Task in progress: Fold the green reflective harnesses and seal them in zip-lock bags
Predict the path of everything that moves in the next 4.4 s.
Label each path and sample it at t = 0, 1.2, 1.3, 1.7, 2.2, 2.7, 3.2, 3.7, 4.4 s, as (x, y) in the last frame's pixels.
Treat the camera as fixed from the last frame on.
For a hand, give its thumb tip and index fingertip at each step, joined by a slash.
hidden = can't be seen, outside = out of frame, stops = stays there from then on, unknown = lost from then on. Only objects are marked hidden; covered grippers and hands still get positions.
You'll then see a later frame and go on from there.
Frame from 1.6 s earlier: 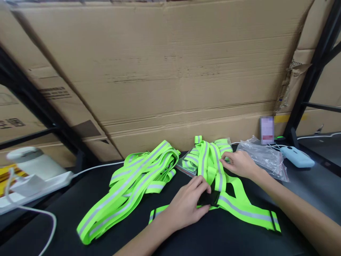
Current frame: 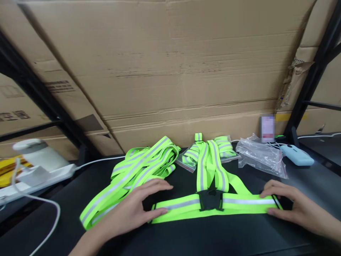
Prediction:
green reflective harness with black buckle: (214, 195) (210, 200) (209, 201) (215, 195) (212, 194) (212, 191) (212, 187) (209, 183) (210, 187)
left hand: (166, 208)/(174, 189) (156, 212)/(160, 189) (163, 207)/(167, 185) (218, 211)/(216, 181) (211, 222)/(216, 190) (187, 186)/(189, 179) (182, 160)/(191, 163) (176, 153)/(184, 161) (193, 164)/(194, 178)
right hand: (265, 212)/(258, 201) (267, 198)/(259, 178) (261, 195)/(254, 175) (233, 189)/(228, 170) (227, 189)/(218, 169) (239, 169)/(227, 158) (240, 147)/(227, 153) (245, 152)/(229, 151) (228, 166)/(227, 167)

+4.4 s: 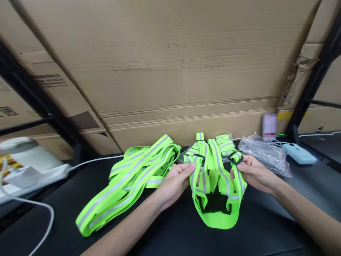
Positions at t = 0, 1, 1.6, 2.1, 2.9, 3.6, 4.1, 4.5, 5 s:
green reflective harness with black buckle: (217, 186) (210, 176) (220, 201) (222, 206) (222, 209) (225, 211) (223, 212) (214, 197) (213, 183)
left hand: (199, 163)/(199, 178) (182, 153)/(181, 166) (220, 197)/(215, 211) (226, 214)/(215, 213) (205, 242)/(214, 194) (206, 224)/(218, 200) (213, 225)/(212, 214) (205, 191)/(202, 197) (204, 175)/(197, 187)
right hand: (236, 165)/(234, 165) (235, 151)/(238, 161) (222, 178)/(224, 190) (218, 200)/(226, 200) (217, 208)/(225, 205) (213, 210)/(225, 210) (213, 210)/(220, 206) (228, 254)/(208, 195) (220, 193)/(215, 186)

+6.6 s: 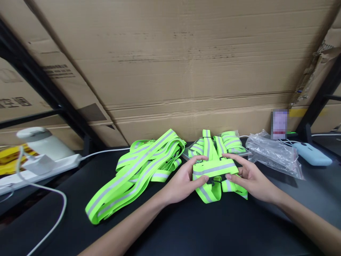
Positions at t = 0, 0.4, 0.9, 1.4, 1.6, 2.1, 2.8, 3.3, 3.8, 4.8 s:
green reflective harness with black buckle: (216, 172) (216, 173) (216, 178) (216, 176) (217, 176) (217, 178) (222, 191) (218, 192) (217, 206) (221, 199)
left hand: (210, 176)/(210, 161) (210, 177)/(211, 166) (210, 188)/(211, 169) (211, 183)/(211, 169) (211, 184)/(212, 170) (213, 182)/(211, 172) (219, 195)/(218, 182) (221, 205)/(216, 171) (233, 210)/(247, 195) (228, 195)/(234, 185)
right hand: (226, 176)/(221, 155) (226, 184)/(220, 161) (225, 183)/(223, 166) (224, 185)/(223, 167) (224, 175)/(226, 169) (225, 177)/(226, 169) (229, 203)/(226, 190) (222, 203)/(221, 196) (221, 234)/(218, 235) (231, 216)/(229, 209)

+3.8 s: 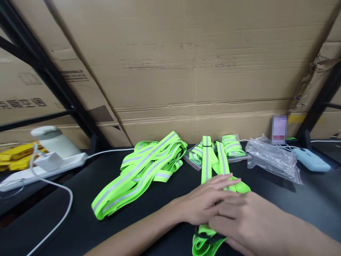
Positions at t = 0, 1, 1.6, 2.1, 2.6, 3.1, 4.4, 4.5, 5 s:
green reflective harness with black buckle: (216, 206) (220, 201) (219, 200) (215, 200) (209, 196) (210, 194) (213, 202) (212, 202) (208, 192)
left hand: (231, 211)/(245, 197) (227, 197)/(233, 187) (221, 194)/(226, 191) (219, 180)/(226, 182) (220, 178)/(228, 178) (219, 177)/(227, 178) (220, 163)/(226, 176) (219, 164)/(224, 176) (213, 157)/(222, 178)
right hand: (219, 232)/(216, 233) (229, 216)/(227, 210) (223, 219)/(212, 202) (218, 214)/(221, 209) (218, 203)/(206, 194) (209, 217)/(204, 191) (204, 199)/(205, 197) (204, 196)/(206, 192) (208, 225)/(206, 196)

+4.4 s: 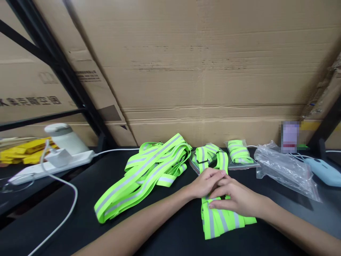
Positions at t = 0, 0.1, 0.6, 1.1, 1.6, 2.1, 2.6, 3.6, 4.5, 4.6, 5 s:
green reflective harness with black buckle: (220, 213) (218, 213) (214, 201) (221, 208) (228, 215) (227, 226) (221, 227) (220, 213) (219, 210) (218, 210) (218, 206)
left hand: (227, 171)/(233, 184) (226, 172)/(231, 184) (220, 163)/(229, 186) unknown
right hand: (209, 209)/(211, 207) (209, 206)/(211, 201) (214, 240)/(212, 205) (220, 209)/(217, 201) (221, 211)/(217, 206) (217, 221)/(213, 214) (215, 227)/(214, 213) (219, 215)/(231, 220) (221, 241)/(211, 200) (221, 232)/(211, 200) (221, 216)/(214, 201)

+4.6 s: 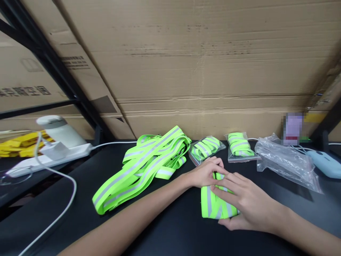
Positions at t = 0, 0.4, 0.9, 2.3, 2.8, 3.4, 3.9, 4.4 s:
green reflective harness with black buckle: (217, 202) (217, 198) (220, 192) (229, 184) (231, 183) (231, 182) (230, 183) (255, 233)
clear zip-lock bag: hidden hidden hidden hidden hidden (281, 159) (286, 148) (231, 168)
left hand: (226, 184)/(231, 179) (230, 178)/(233, 177) (226, 180)/(228, 179) (222, 197)/(225, 177) (218, 188)/(225, 181) (219, 188)/(225, 180) (219, 188)/(225, 181) (240, 250)/(245, 246)
right hand: (220, 223)/(211, 192) (220, 208)/(213, 193) (218, 188)/(216, 189) (225, 166)/(230, 175) (233, 157)/(232, 168) (267, 155)/(269, 153) (279, 135)/(281, 134) (246, 147)/(241, 149)

